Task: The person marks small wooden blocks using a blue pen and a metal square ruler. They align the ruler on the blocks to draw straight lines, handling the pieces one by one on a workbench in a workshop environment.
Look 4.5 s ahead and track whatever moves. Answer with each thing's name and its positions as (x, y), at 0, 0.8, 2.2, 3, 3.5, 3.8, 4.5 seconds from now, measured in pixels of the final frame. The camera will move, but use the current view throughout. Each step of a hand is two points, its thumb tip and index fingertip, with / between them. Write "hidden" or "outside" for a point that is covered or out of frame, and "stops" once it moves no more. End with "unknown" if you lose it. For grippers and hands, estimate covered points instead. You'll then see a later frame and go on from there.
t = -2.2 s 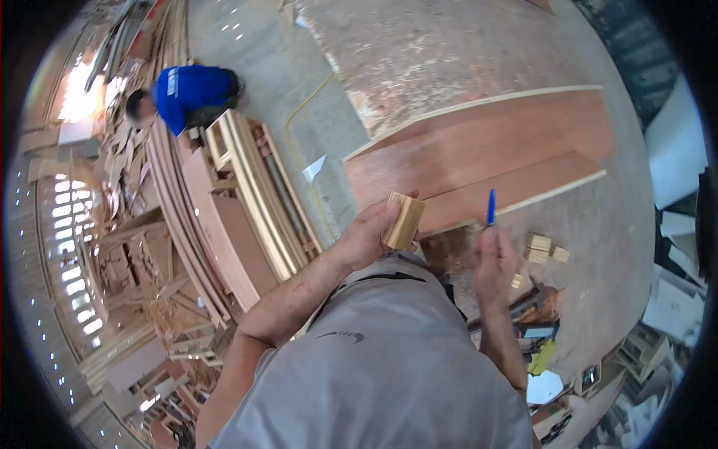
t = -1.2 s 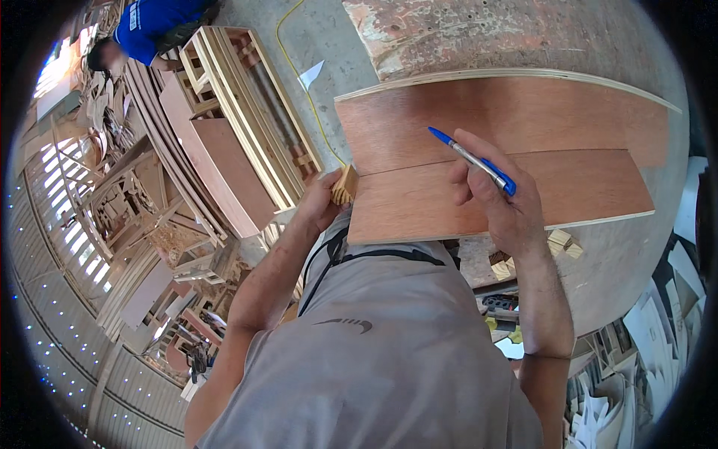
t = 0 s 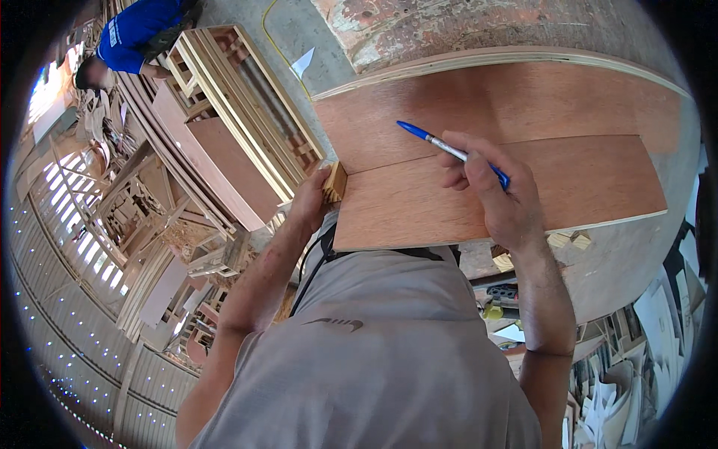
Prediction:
blue and silver pen: (452, 150) (389, 151) (386, 147) (367, 156) (367, 159) (361, 167) (356, 167)
right hand: (470, 160)/(449, 140) (400, 154)/(400, 148) (401, 146)/(394, 146) (379, 154)/(374, 156) (380, 153)/(375, 156) (373, 158)/(370, 160) (371, 153)/(367, 155)

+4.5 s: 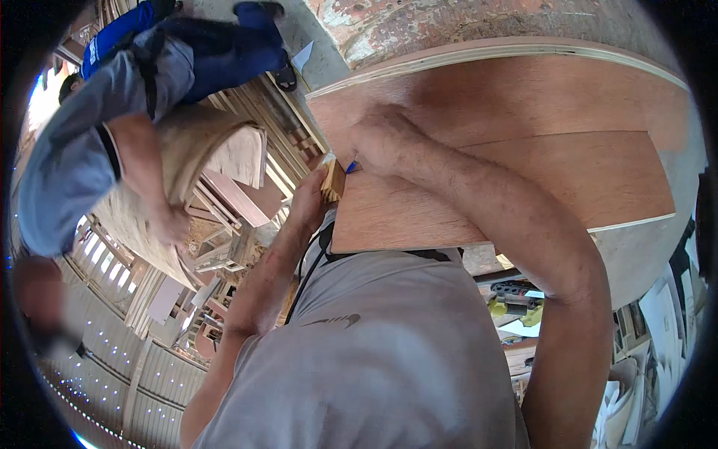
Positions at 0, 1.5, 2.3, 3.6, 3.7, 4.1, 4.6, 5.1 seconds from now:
blue and silver pen: (355, 165) (394, 120) (564, 266) (526, 291) (522, 309) (531, 252) (513, 254) (533, 206)
small wooden block: (333, 181) (327, 180) (547, 286) (579, 252) (579, 252) (579, 252) (579, 252) hidden
small wooden block: (521, 256) (521, 256) (521, 256) (499, 270) (486, 271) (357, 219) (334, 172) (346, 171)
left hand: (322, 168)/(338, 170) (318, 165)/(335, 168) (519, 240)/(518, 214) (482, 315)/(508, 276) (471, 305)/(498, 264) (317, 241)/(362, 229) (318, 169)/(332, 177) (332, 163)/(347, 171)
right hand: (369, 150)/(366, 153) (414, 125)/(411, 113) (520, 275)/(562, 262) (474, 300)/(525, 278) (474, 314)/(522, 290) (511, 282)/(527, 233) (499, 273)/(510, 224) (553, 257)/(542, 183)

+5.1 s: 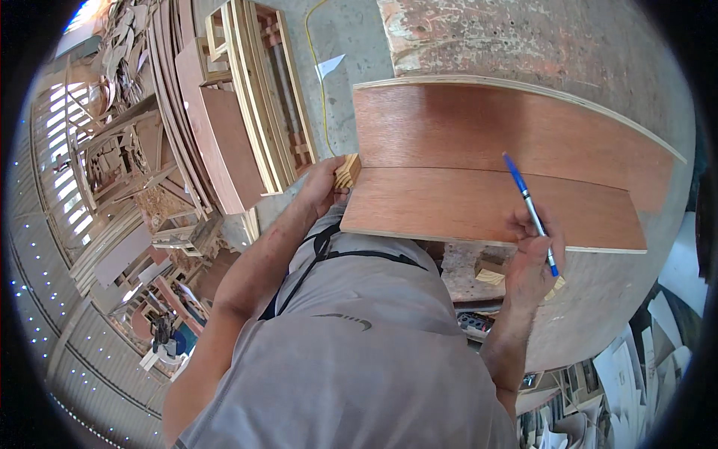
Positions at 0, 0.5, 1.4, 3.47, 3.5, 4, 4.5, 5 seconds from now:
blue and silver pen: (532, 211) (531, 169) (508, 166) (491, 158) stops
right hand: (549, 248)/(537, 199) (557, 208)/(535, 166) (521, 197)/(516, 172) (508, 183)/(499, 165) stops

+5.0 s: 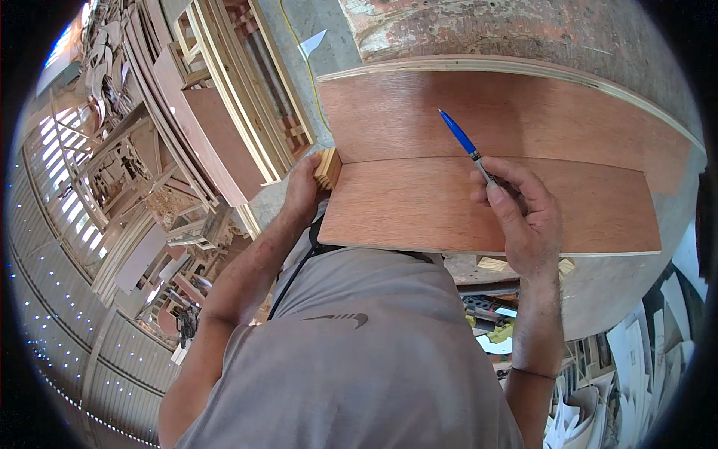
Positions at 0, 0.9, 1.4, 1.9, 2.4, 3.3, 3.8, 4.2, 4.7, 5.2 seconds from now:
blue and silver pen: (476, 158) (473, 156) (385, 155) (368, 152) (366, 152) (358, 157) (350, 138) (348, 137) (350, 143) (349, 160)
right hand: (496, 188)/(487, 166) (494, 186)/(483, 164) (406, 155)/(397, 148) (384, 146)/(384, 144) (381, 147)/(382, 146) (371, 147)/(371, 145) (369, 135)/(370, 134) (371, 137)/(371, 135) (367, 139)/(370, 139) (362, 144)/(363, 143)

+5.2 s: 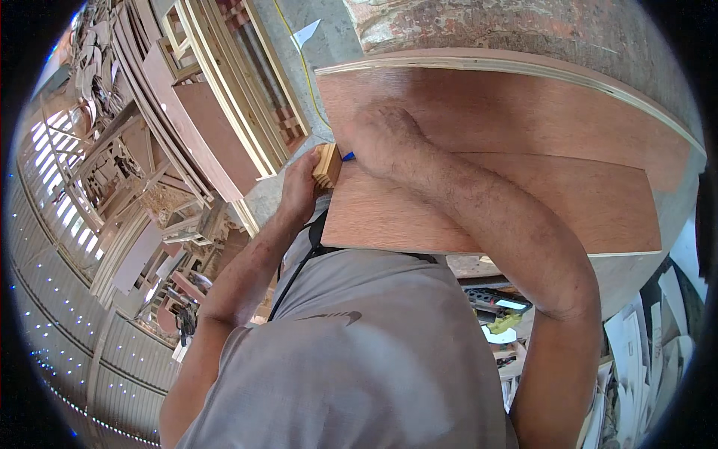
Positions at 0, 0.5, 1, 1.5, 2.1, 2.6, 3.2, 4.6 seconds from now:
blue and silver pen: (350, 156) (384, 108) (501, 269) (550, 280) (544, 256) (503, 256) (461, 304) (437, 162)
small wooden block: (326, 165) (318, 166) (424, 281) (547, 271) (534, 252) (536, 265) stops
small wooden block: (487, 259) (487, 259) (487, 259) (487, 259) (487, 259) (497, 257) (446, 336) (314, 167)
left hand: (314, 153)/(329, 148) (304, 153)/(322, 149) (424, 218)/(469, 189) (476, 269)/(484, 231) (441, 257)/(453, 228) (383, 236)/(400, 203) (439, 335)/(481, 287) (310, 148)/(322, 143)
right hand: (363, 140)/(364, 139) (401, 112)/(409, 109) (469, 275)/(476, 239) (542, 270)/(540, 264) (535, 252)/(534, 248) (488, 249)/(512, 252) (411, 312)/(483, 276) (435, 186)/(420, 159)

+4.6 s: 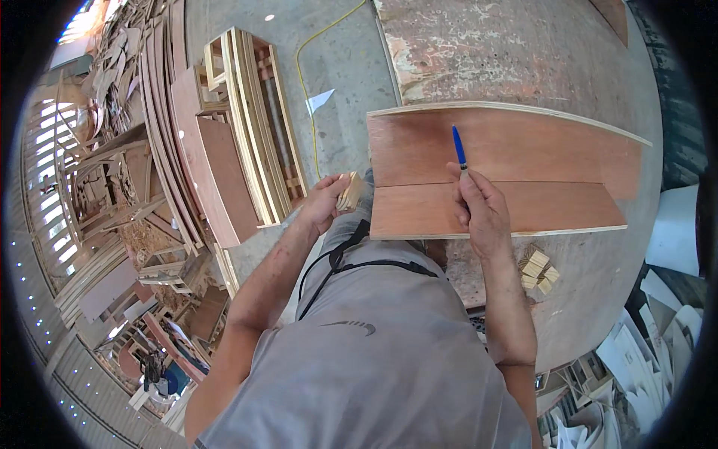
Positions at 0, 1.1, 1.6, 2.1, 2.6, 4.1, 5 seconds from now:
blue and silver pen: (463, 165) (473, 176) (474, 176) (473, 176) (472, 174) (479, 168) (482, 154)
right hand: (466, 176)/(449, 168) (476, 187)/(461, 182) (476, 186)/(461, 183) (476, 187)/(462, 182) (477, 187)/(462, 188) (483, 181)/(470, 185) (490, 164)/(474, 164)

